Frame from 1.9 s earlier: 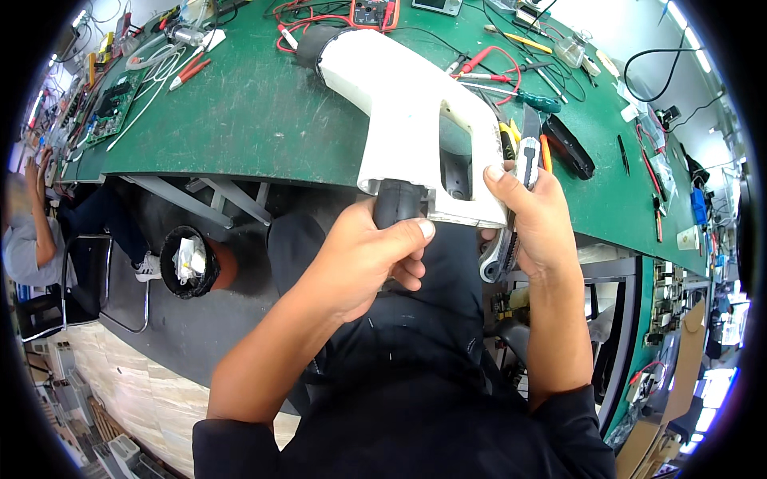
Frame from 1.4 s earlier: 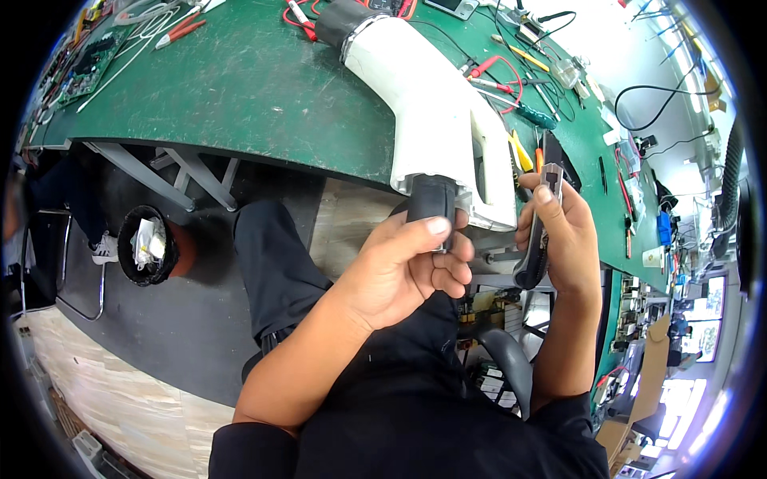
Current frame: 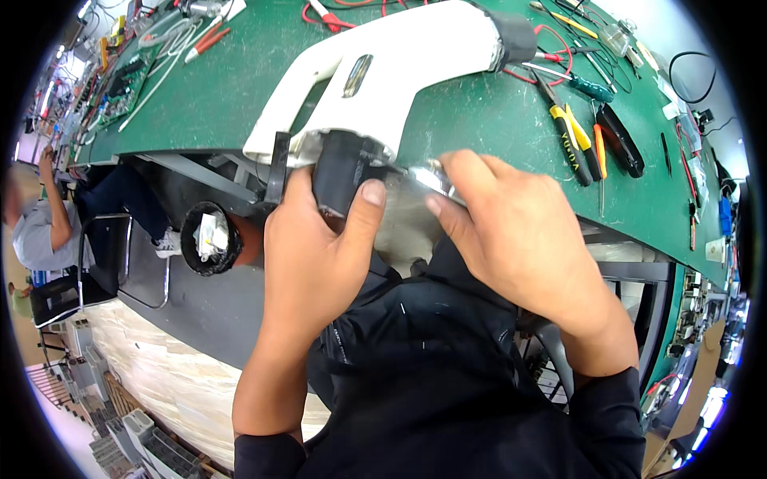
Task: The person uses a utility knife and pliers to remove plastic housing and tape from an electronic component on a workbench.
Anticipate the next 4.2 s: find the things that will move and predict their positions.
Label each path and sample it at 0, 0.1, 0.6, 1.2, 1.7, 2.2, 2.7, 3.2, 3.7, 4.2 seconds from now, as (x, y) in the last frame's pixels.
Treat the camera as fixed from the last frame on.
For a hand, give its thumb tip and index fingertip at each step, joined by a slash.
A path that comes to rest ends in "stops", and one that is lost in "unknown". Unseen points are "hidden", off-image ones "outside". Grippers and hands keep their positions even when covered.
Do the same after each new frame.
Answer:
white charging gun with black cable stub: (378, 78) (373, 80) (368, 76) (368, 79) (371, 79) (374, 79) (373, 79) (380, 78) (400, 91) (399, 93)
silver utility knife: (446, 188) (433, 175) (413, 153) (405, 145) (416, 152) (417, 155) (421, 159) (421, 162) (446, 179) (444, 178)
left hand: (377, 181)/(347, 187) (371, 178)/(352, 190) (379, 186)/(380, 196) (363, 169)/(384, 195) (355, 167)/(381, 194) (352, 169)/(380, 194) (352, 170)/(380, 194) (352, 168)/(383, 196) (410, 202)/(415, 216) (411, 192)/(415, 211)
right hand: (445, 206)/(456, 178) (441, 195)/(455, 175) (437, 176)/(462, 172) (470, 165)/(466, 164) (472, 172)/(472, 178) (472, 172)/(472, 180) (474, 178)/(476, 184) (469, 186)/(477, 190) (494, 209)/(499, 201) (491, 206)/(497, 200)

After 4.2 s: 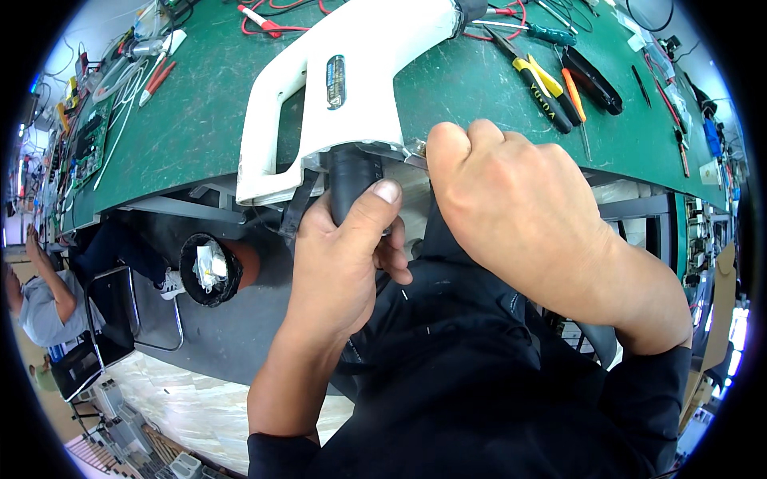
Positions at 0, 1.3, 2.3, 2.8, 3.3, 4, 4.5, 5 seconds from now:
white charging gun with black cable stub: (351, 81) (352, 74) (348, 73) (346, 72) (357, 53) (328, 37) (297, 202) (239, 223)
silver utility knife: (417, 157) (415, 180) (407, 181) (398, 185) (420, 147) (457, 134) (417, 301) (357, 315)
left hand: (385, 179)/(396, 197) (387, 183)/(373, 215) (380, 196)/(364, 230) (376, 195)/(361, 229) (366, 152)/(371, 219) (377, 181)/(508, 243) (397, 355)/(459, 350) (364, 357)/(396, 346)
right hand: (473, 174)/(477, 168) (446, 203)/(457, 198) (429, 204)/(439, 202) (419, 208)/(428, 207) (449, 174)/(466, 170) (585, 200)/(603, 148) (526, 316)/(528, 306) (432, 324)/(440, 311)

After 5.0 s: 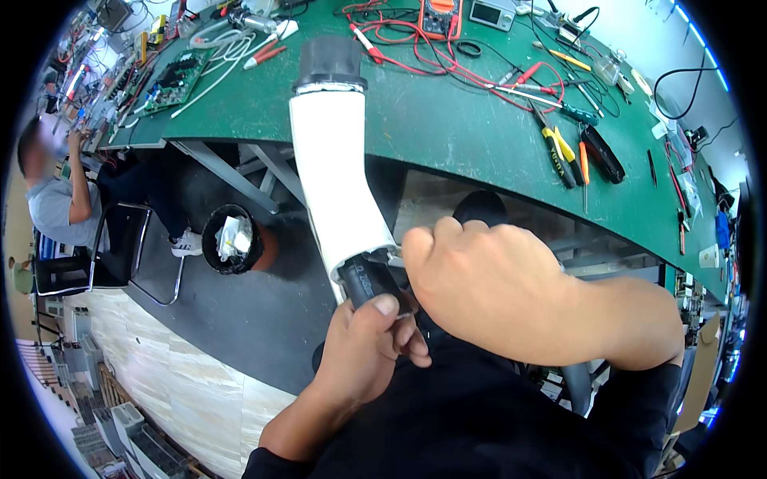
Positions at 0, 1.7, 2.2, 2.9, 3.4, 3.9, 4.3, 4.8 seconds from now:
white charging gun with black cable stub: (333, 174) (438, 101) (439, 102) stops
silver utility knife: (397, 259) (449, 168) (443, 192) (458, 254) (456, 261) (454, 249) (456, 247) (462, 251)
left hand: (390, 296)/(412, 303) (435, 160)/(426, 200) (440, 177)/(416, 203) (445, 242)/(433, 243) (447, 239)/(443, 242) (448, 221)/(438, 234) (450, 223)/(440, 236) (448, 260)/(428, 240)
right hand: (447, 281)/(456, 265) (466, 195)/(474, 187) (440, 221)/(459, 213) (466, 247)/(447, 216) (465, 263)/(446, 232) (473, 280)/(454, 242) (479, 274)/(454, 247) (462, 268)/(461, 250)

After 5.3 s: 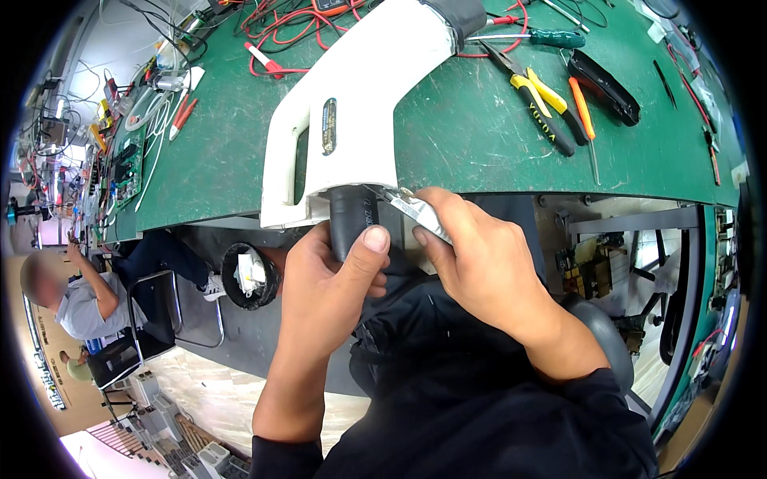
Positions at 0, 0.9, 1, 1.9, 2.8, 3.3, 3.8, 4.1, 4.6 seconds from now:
silver utility knife: (423, 214) (422, 210) (421, 211) (422, 214) (415, 216) (414, 215) (410, 216) stops
left hand: (376, 223)/(371, 231) (388, 228)/(385, 251) stops
right hand: (422, 236)/(428, 198) (437, 232)/(444, 195) (436, 233)/(443, 196) (435, 239)/(440, 201) (423, 235)/(437, 213) (421, 239)/(432, 201) (418, 238)/(429, 213) stops

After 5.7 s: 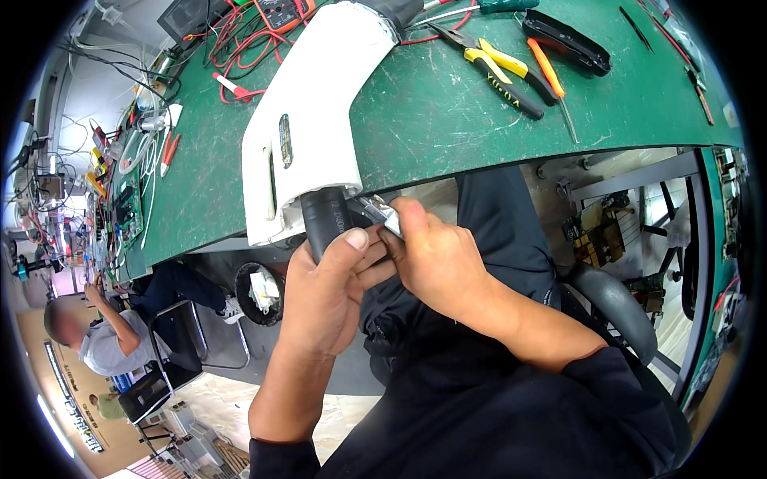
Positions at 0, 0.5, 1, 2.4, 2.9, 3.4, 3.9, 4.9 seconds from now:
white charging gun with black cable stub: (312, 121) (311, 121) (313, 120) (308, 126) (312, 125) (313, 124) (247, 113) (348, 114)
silver utility knife: (383, 214) (382, 216) (382, 223) (450, 113) (432, 108) (435, 105) (433, 107) (570, 172)
left hand: (358, 231)/(378, 219) (357, 231)/(377, 219) (356, 230)/(372, 238) (330, 254)/(364, 229) (343, 266)/(366, 234) (316, 231)/(383, 209) (297, 229)/(314, 216) (361, 272)/(301, 219)
right hand: (389, 233)/(402, 210) (386, 235)/(401, 209) (387, 241)/(398, 220) (464, 132)/(445, 85) (444, 132)/(432, 81) (447, 124)/(437, 79) (446, 123)/(442, 81) (576, 175)/(561, 151)

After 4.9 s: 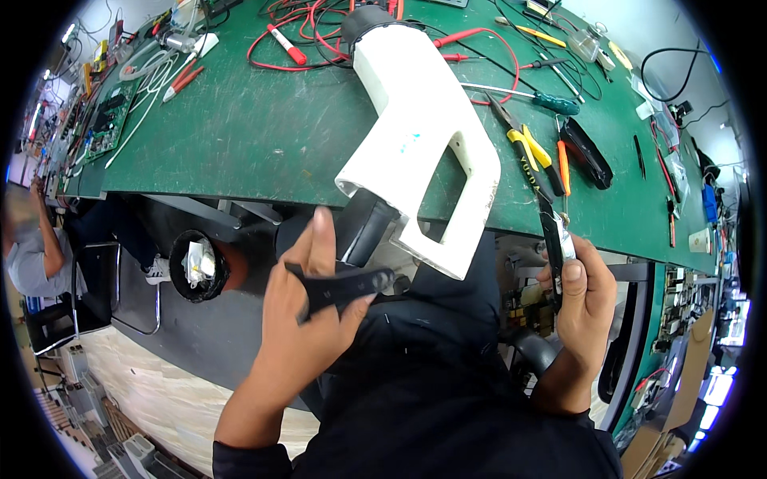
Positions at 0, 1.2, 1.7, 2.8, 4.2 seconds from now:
white charging gun with black cable stub: (413, 138) (423, 132) (434, 134) stops
silver utility knife: (558, 254) (469, 226) (494, 230) (494, 229) (488, 232)
left hand: (357, 283)/(330, 213) (397, 253)/(369, 239) (435, 269)/(405, 233) (421, 257)/(409, 235) (409, 247)/(401, 237)
right hand: (565, 258)/(555, 236) (518, 256)/(488, 186) (551, 255)/(519, 191) (553, 251)/(541, 213) (543, 262)/(541, 240)

